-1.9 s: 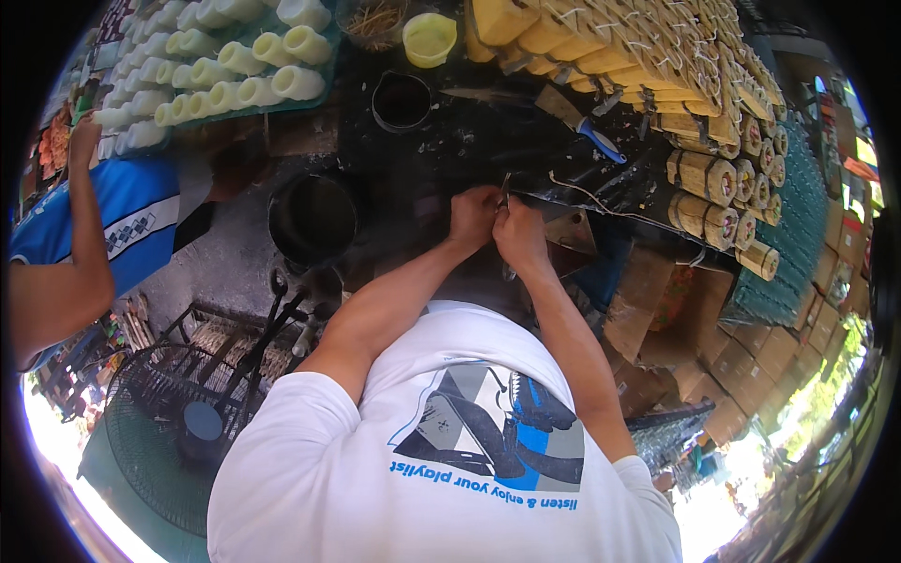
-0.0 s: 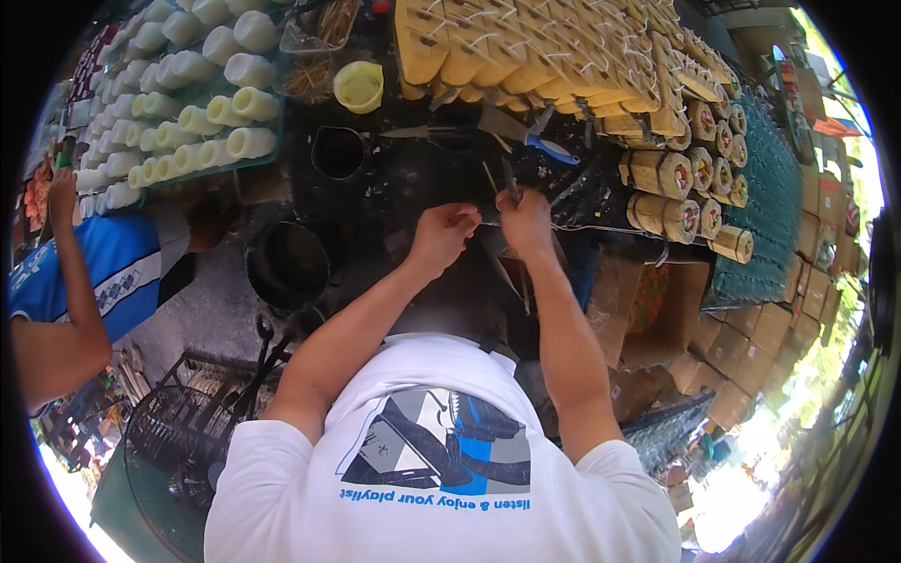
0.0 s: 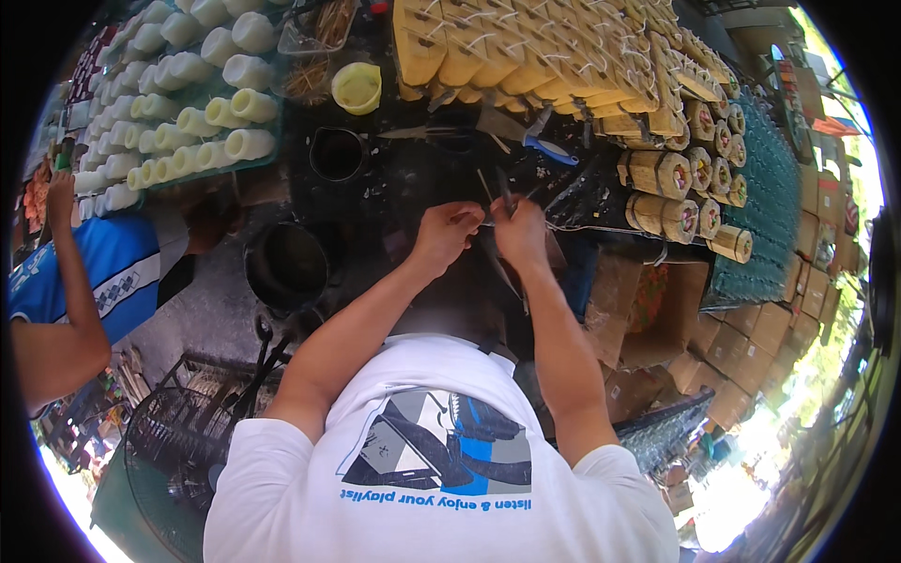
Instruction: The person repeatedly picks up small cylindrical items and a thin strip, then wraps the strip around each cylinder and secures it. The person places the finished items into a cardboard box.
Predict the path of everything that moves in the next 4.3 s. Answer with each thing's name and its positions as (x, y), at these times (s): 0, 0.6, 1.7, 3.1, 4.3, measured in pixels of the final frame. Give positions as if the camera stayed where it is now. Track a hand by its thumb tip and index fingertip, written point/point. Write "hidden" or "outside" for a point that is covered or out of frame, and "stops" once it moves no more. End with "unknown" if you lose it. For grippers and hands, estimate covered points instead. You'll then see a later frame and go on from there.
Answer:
small metal knife: (504, 189) (455, 222) stops
thin bamboo stick: (484, 186) (456, 233) (452, 227) stops
left hand: (478, 217)/(480, 216) (454, 229)/(454, 224) stops
right hand: (499, 199)/(503, 202) (463, 239)/(469, 233) (455, 231)/(461, 231) (454, 237)/(463, 237) (452, 228)/(459, 235)

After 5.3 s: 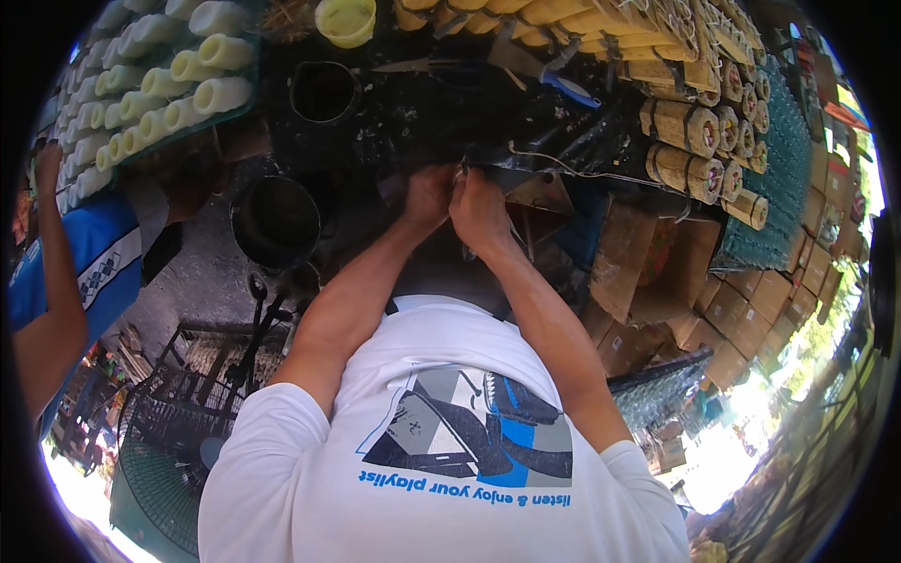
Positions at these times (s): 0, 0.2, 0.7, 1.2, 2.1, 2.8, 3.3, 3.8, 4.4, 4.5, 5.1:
small metal knife: (463, 167) (463, 166) (464, 171) (463, 169) (504, 164) (529, 91) (516, 121) (507, 128) (481, 147) (480, 152) (456, 177)
thin bamboo stick: (515, 79) (515, 79) (515, 79) (515, 79) (515, 79) (513, 81) (497, 125) (474, 143) (457, 174) (454, 175) (451, 179)
left hand: (463, 179)/(461, 174) (463, 179)/(460, 174) (461, 180)/(461, 170) (459, 182)/(459, 170) (287, 39)/(283, 37) (452, 181)/(452, 171) (466, 157)/(470, 144) (454, 145)/(459, 141) (449, 186)/(449, 183) (447, 187)/(446, 183) (448, 180)/(448, 174)
right hand: (461, 179)/(466, 185) (461, 179)/(466, 185) (462, 188)/(469, 188) (460, 186)/(467, 189) (490, 174)/(494, 176) (520, 96)/(526, 96) (507, 139)/(513, 140) (489, 147)/(489, 150) (466, 168)/(466, 168) (468, 171)/(470, 167) (453, 194)/(460, 197)

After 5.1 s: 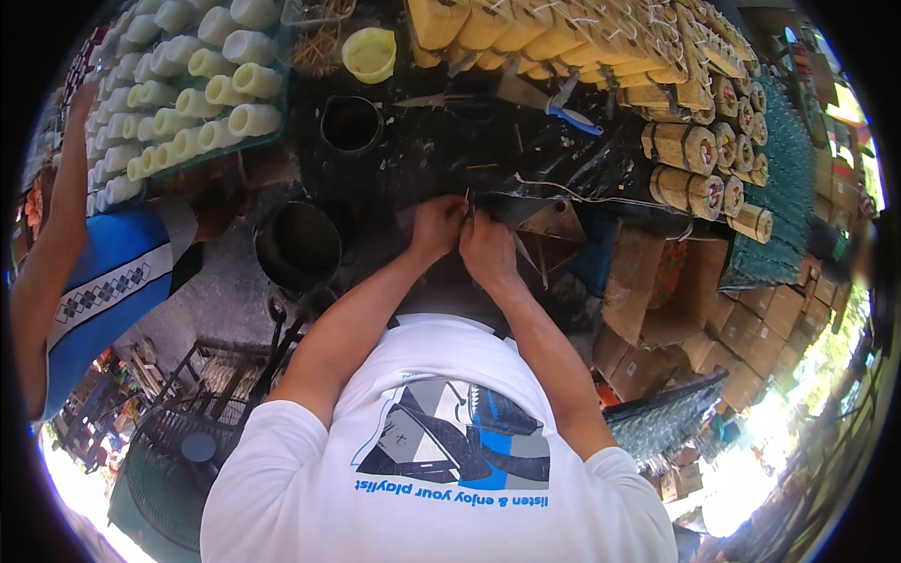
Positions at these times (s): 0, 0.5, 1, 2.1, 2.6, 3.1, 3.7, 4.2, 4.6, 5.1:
small metal knife: (470, 205) (469, 204) (467, 202) (469, 199) (468, 199) (469, 199) (472, 199) (471, 196) (474, 194) (511, 169)
thin bamboo stick: (466, 207) (466, 209) (465, 207) (467, 205) (466, 204) (466, 204) (469, 205) (468, 202) (472, 203) (353, 89)
left hand: (463, 208)/(464, 203) (464, 207)/(464, 201) (466, 208)/(464, 197) (467, 204)/(465, 196) (468, 204)/(466, 196) (468, 204)/(466, 196) (469, 204)/(468, 196) (469, 205)/(467, 196) (471, 203)/(468, 196) (353, 113)/(350, 107)
right hand: (468, 222)/(474, 224) (467, 219)/(473, 224) (463, 223)/(472, 223) (467, 216)/(477, 220) (465, 216)/(476, 219) (467, 214)/(476, 219) (468, 219)/(478, 221) (468, 214)/(477, 218) (475, 214)/(483, 217) (502, 185)/(507, 178)

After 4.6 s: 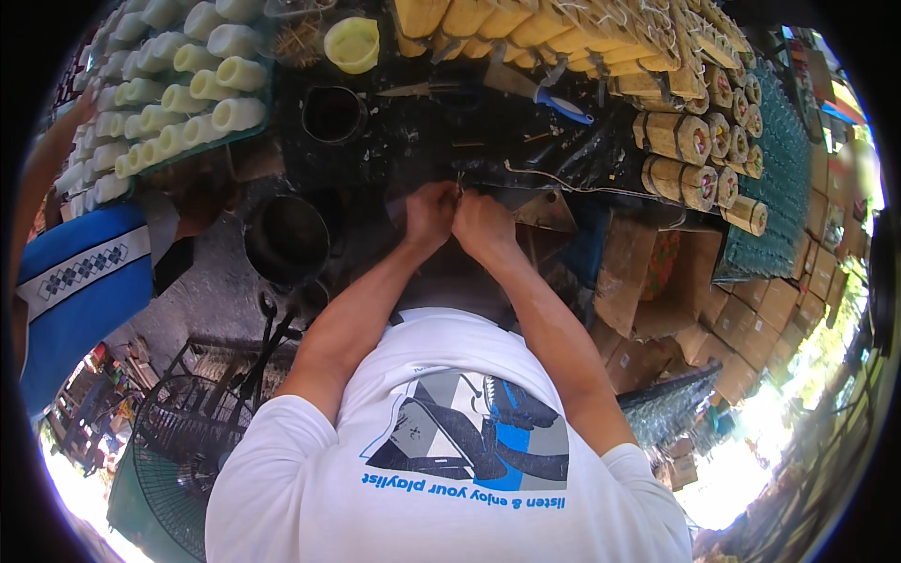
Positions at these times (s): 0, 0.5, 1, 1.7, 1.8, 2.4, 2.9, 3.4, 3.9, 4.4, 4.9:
small metal knife: (460, 184) (497, 158) (489, 147) (476, 186) (474, 188) (459, 189) (459, 189) (458, 185) (458, 185) (460, 186) (553, 147)
thin bamboo stick: (458, 193) (333, 80) hidden hidden hidden hidden hidden hidden hidden hidden hidden
thin bamboo stick: (467, 144) (467, 144) (465, 143) (456, 186) (456, 186) (455, 197) (454, 197) (455, 192) (455, 195) (459, 197) (280, 45)
left hand: (457, 193)/(454, 187) (333, 104)/(331, 98) (426, 152)/(422, 143) (457, 196)/(456, 195) (456, 196)/(456, 196) (455, 192)/(450, 190) (455, 193)/(454, 189) (454, 194)/(452, 188) (452, 192)/(451, 186) (454, 192)/(454, 186) (286, 59)/(287, 52)
right hand: (460, 204)/(470, 207) (487, 174)/(493, 167) (473, 158)/(480, 153) (476, 204)/(480, 201) (473, 208)/(478, 206) (458, 206)/(465, 211) (458, 205)/(464, 211) (457, 201)/(464, 208) (458, 203)/(466, 209) (464, 206)/(470, 209) (537, 163)/(546, 157)

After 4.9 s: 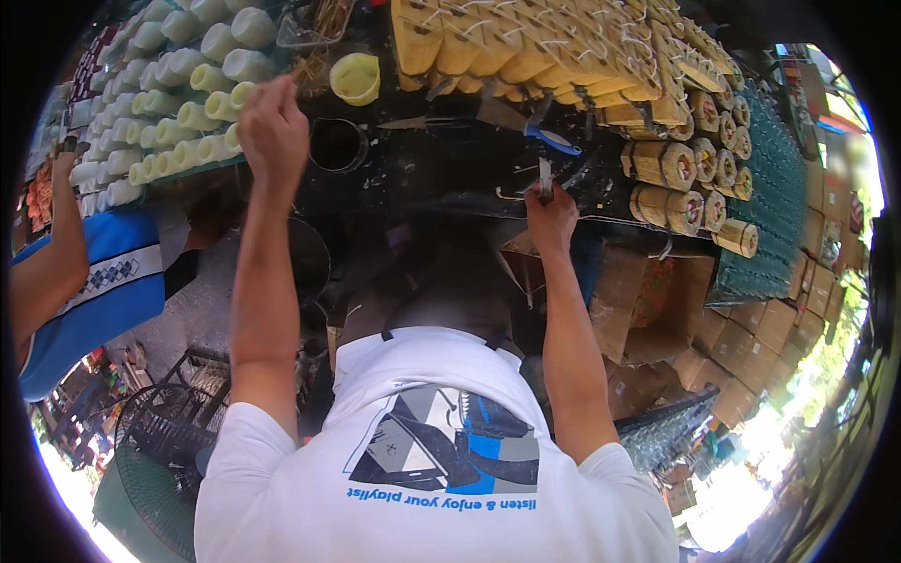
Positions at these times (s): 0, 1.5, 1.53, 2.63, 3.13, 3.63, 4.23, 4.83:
small metal knife: (545, 179) (459, 224) (456, 227) (445, 218) (443, 218) (444, 217) (447, 216) (500, 224)
left hand: (298, 88)/(298, 80) (441, 229)/(442, 227) (441, 229)/(442, 227) (445, 221)/(443, 215) (442, 219)/(441, 216) (442, 218)/(442, 213) (441, 221)/(444, 216) (294, 77)/(293, 75)
right hand: (529, 194)/(537, 188) (458, 245)/(465, 240) (457, 246)/(463, 241) (447, 232)/(453, 235) (446, 231)/(451, 233) (444, 230)/(450, 231) (452, 230)/(459, 230) (494, 222)/(492, 233)

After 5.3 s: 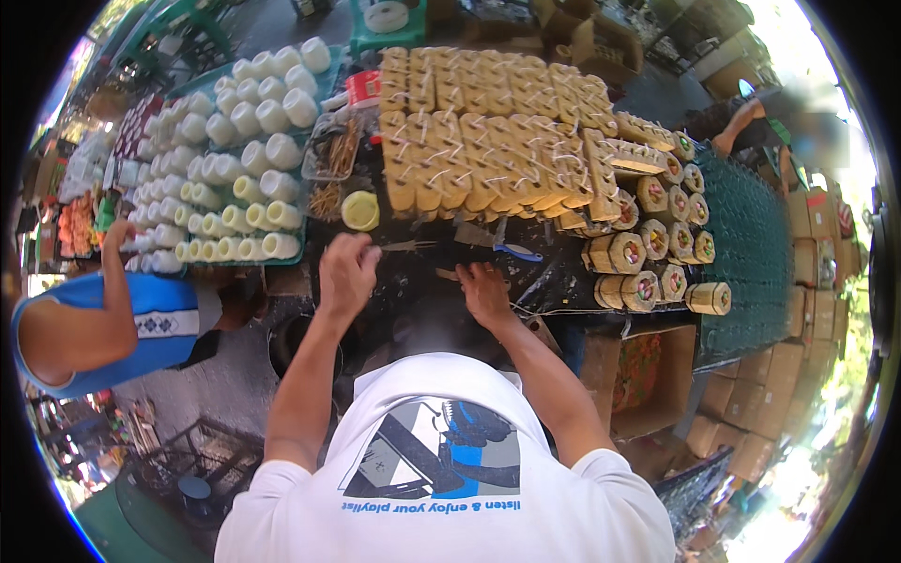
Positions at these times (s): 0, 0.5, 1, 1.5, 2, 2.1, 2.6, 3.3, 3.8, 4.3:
small metal knife: (452, 276) (428, 271) stops
left hand: (374, 252)/(369, 243) (424, 306)/(417, 296) (413, 298)/(411, 286) (447, 219)/(450, 220) (509, 186)/(506, 185) (508, 187)/(504, 186) (506, 175)/(508, 176) (522, 168)/(524, 171) (483, 179)/(483, 169) (434, 306)/(444, 288)
right hand: (465, 285)/(462, 271) (491, 283)/(495, 274) (470, 272)/(477, 266) (535, 205)/(543, 205) (525, 198)/(525, 200) (525, 197)/(526, 199) (548, 202)/(550, 200) (545, 193)/(544, 189) (551, 223)/(553, 214) (483, 415)/(485, 417)

